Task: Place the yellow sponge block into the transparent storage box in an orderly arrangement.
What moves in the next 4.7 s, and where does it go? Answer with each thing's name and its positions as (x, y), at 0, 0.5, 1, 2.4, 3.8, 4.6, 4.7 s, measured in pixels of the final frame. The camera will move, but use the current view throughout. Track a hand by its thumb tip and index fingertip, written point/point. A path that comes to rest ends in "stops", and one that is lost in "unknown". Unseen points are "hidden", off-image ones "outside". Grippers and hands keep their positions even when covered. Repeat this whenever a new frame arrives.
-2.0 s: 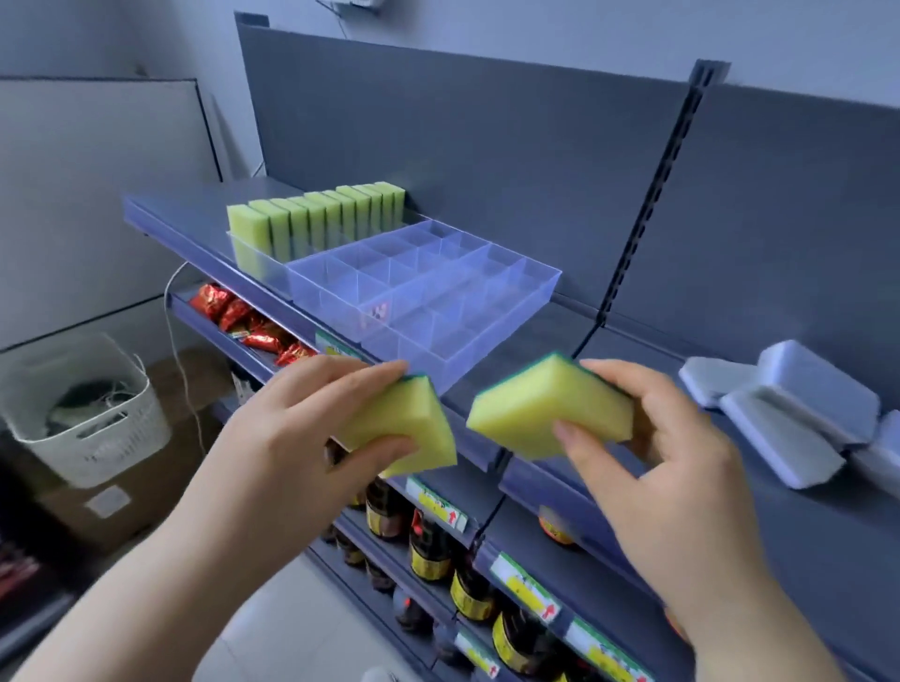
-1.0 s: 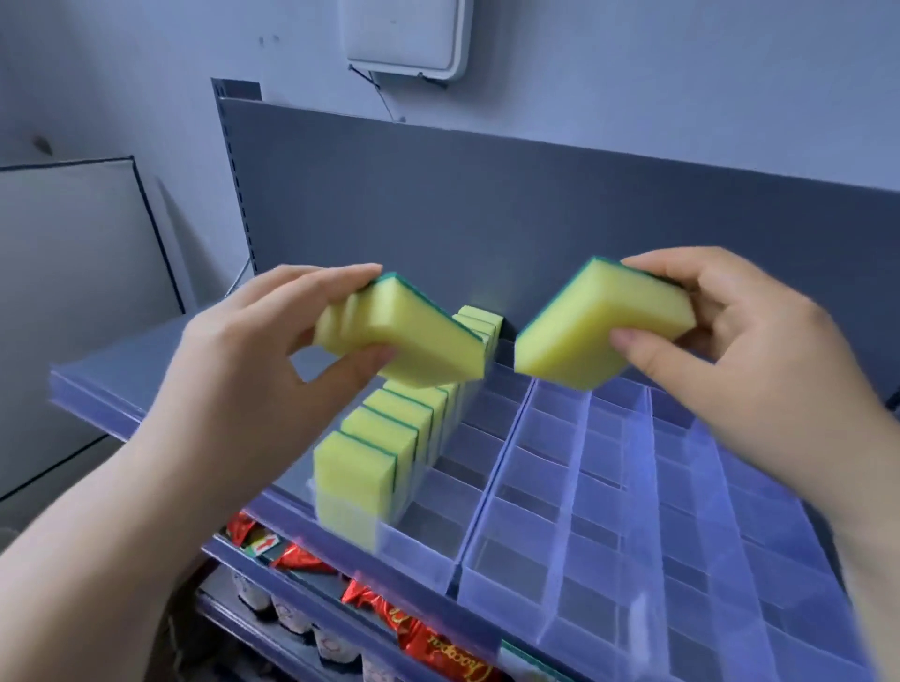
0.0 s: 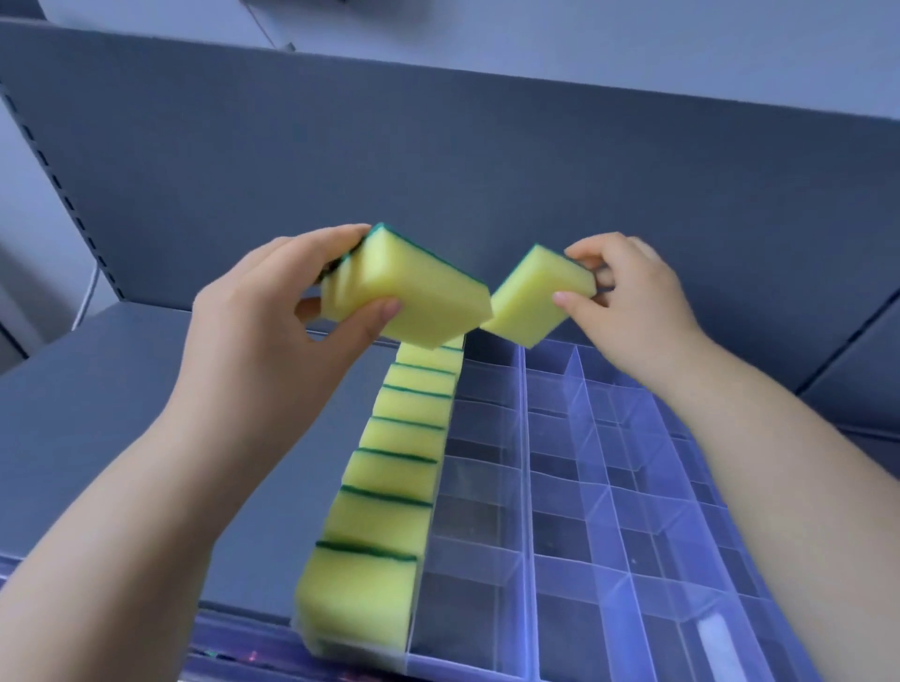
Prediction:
yellow sponge with green backing: (537, 295) (509, 311) (501, 313) hidden (510, 314) hidden hidden
yellow sponge with green backing: (405, 287) (388, 252) (375, 258) (492, 319) (493, 358) (492, 387) (492, 393)
left hand: (397, 303)/(376, 229) (361, 250)/(344, 188) (346, 251)/(334, 194) (497, 303)/(501, 267) (488, 320)/(493, 329) (477, 347)/(521, 309) (488, 420)/(547, 356)
right hand: (561, 293)/(561, 254) (524, 302)/(527, 279) (516, 302)/(517, 281) (573, 326)/(520, 317) (559, 326)/(515, 314) (501, 344)/(513, 299) (510, 408)/(533, 337)

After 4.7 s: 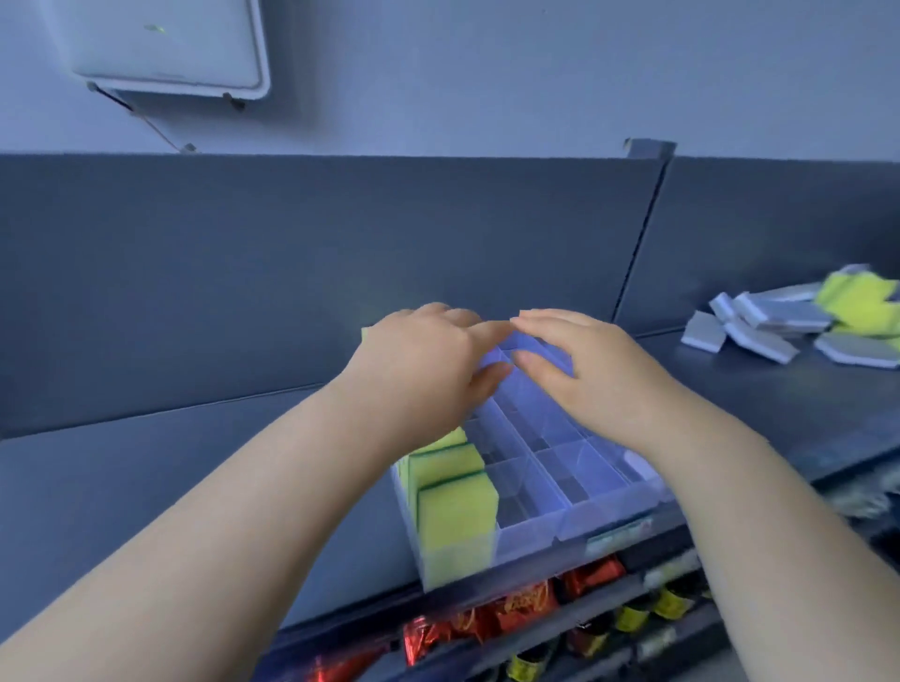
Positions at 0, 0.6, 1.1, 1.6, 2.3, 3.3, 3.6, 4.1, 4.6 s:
yellow sponge with green backing: hidden hidden (898, 319) (898, 319) (898, 319) outside (895, 312) outside outside
yellow sponge with green backing: hidden hidden (876, 317) (876, 317) (876, 317) (876, 317) (877, 306) outside outside
left hand: (514, 351)/(522, 313) (898, 646)/(887, 613) outside outside outside outside outside outside outside
right hand: (514, 346)/(504, 309) outside outside outside outside outside outside/(894, 290) outside outside

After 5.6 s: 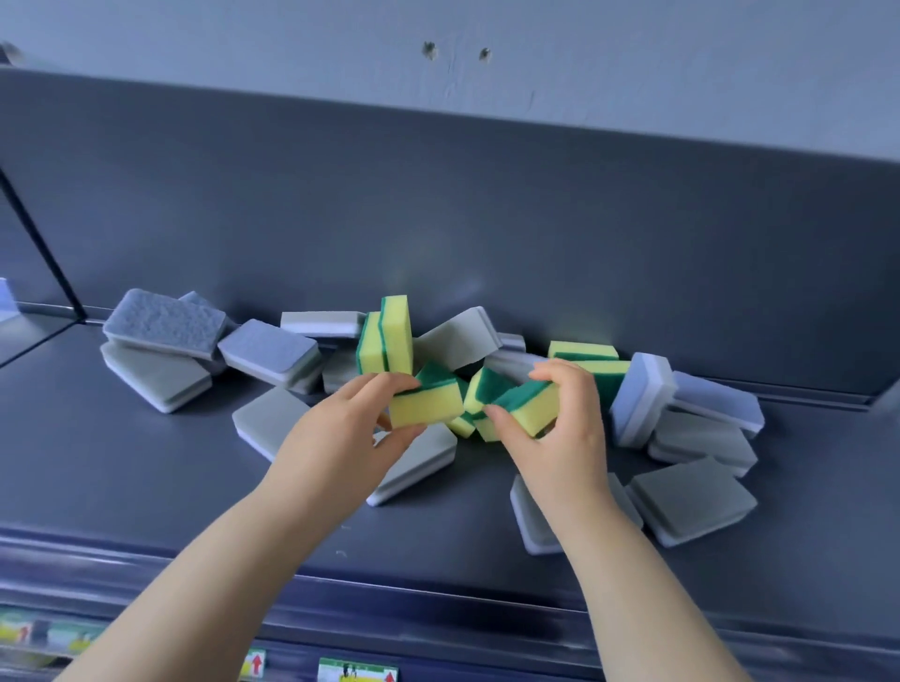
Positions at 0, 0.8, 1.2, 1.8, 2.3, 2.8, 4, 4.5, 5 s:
yellow sponge with green backing: (526, 408) (239, 429) outside outside outside outside outside outside outside
yellow sponge with green backing: (426, 401) (130, 460) outside outside outside outside outside outside outside
left hand: (423, 425)/(421, 386) (90, 511)/(84, 442) outside outside outside outside outside outside outside
right hand: (489, 410)/(529, 381) (288, 448)/(312, 407) outside outside outside outside outside outside outside

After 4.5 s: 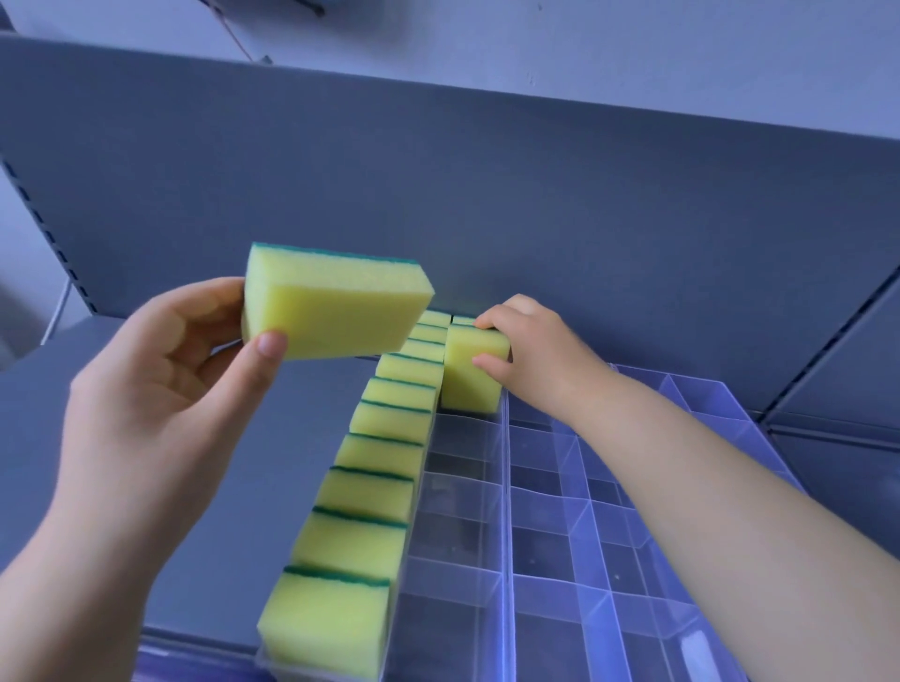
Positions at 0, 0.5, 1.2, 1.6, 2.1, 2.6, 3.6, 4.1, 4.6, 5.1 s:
yellow sponge with green backing: (337, 302) (336, 311) (473, 352) (473, 368) (481, 377) (482, 369) (467, 409) stops
left hand: (268, 332)/(261, 287) (270, 333)/(261, 287) (437, 329)/(448, 305) (460, 337)/(481, 310) (483, 337)/(500, 319) (478, 329)/(493, 311) (455, 372)/(448, 385) (457, 369)/(440, 375) (423, 341)/(421, 353) (377, 351)/(381, 365)
right hand: (474, 354)/(473, 322) (473, 374)/(477, 357) (557, 357)/(506, 322) (557, 360)/(494, 356) (553, 361)/(523, 372) (554, 356)/(499, 361) (515, 366)/(486, 359) (508, 377)/(478, 360) (535, 362)/(493, 344) (475, 340)/(466, 341)

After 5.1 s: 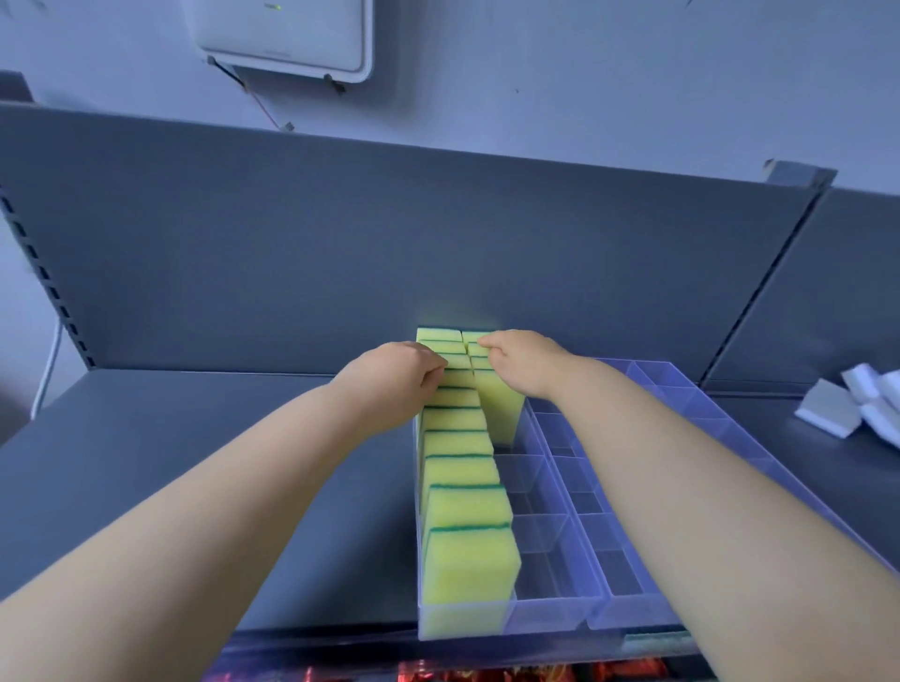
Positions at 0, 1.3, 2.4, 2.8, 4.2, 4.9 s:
left hand: (426, 364)/(423, 377) outside outside outside outside outside
right hand: (498, 347)/(484, 350) outside outside outside outside outside

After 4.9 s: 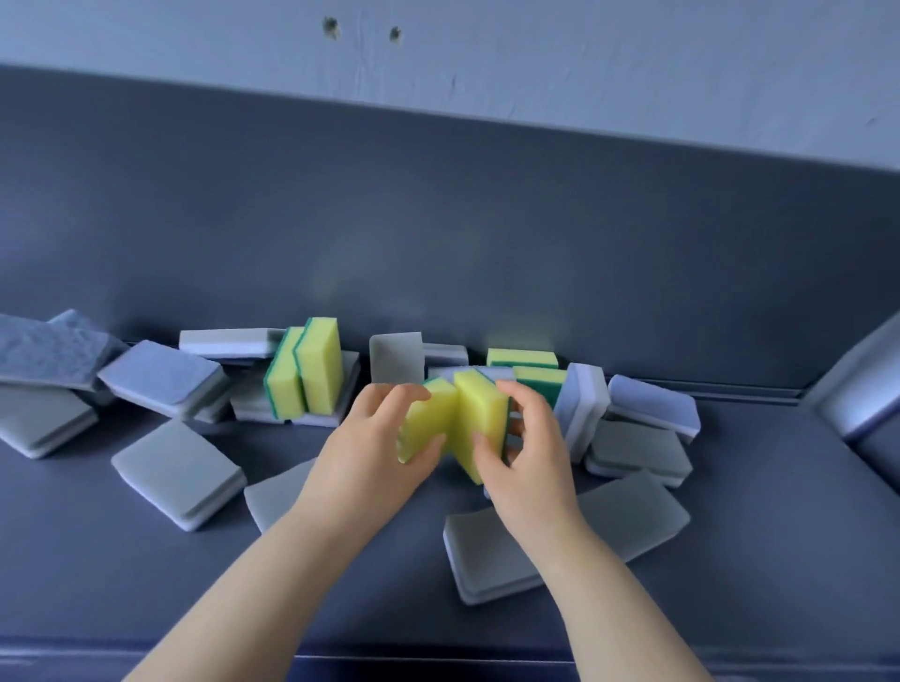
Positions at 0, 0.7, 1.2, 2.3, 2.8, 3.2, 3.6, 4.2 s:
yellow sponge with green backing: (481, 420) (59, 535) outside outside outside outside outside outside
yellow sponge with green backing: (427, 416) outside hidden outside outside outside outside outside
left hand: (441, 439)/(432, 397) outside unknown
right hand: (473, 434)/(488, 384) (79, 570)/(35, 503) unknown

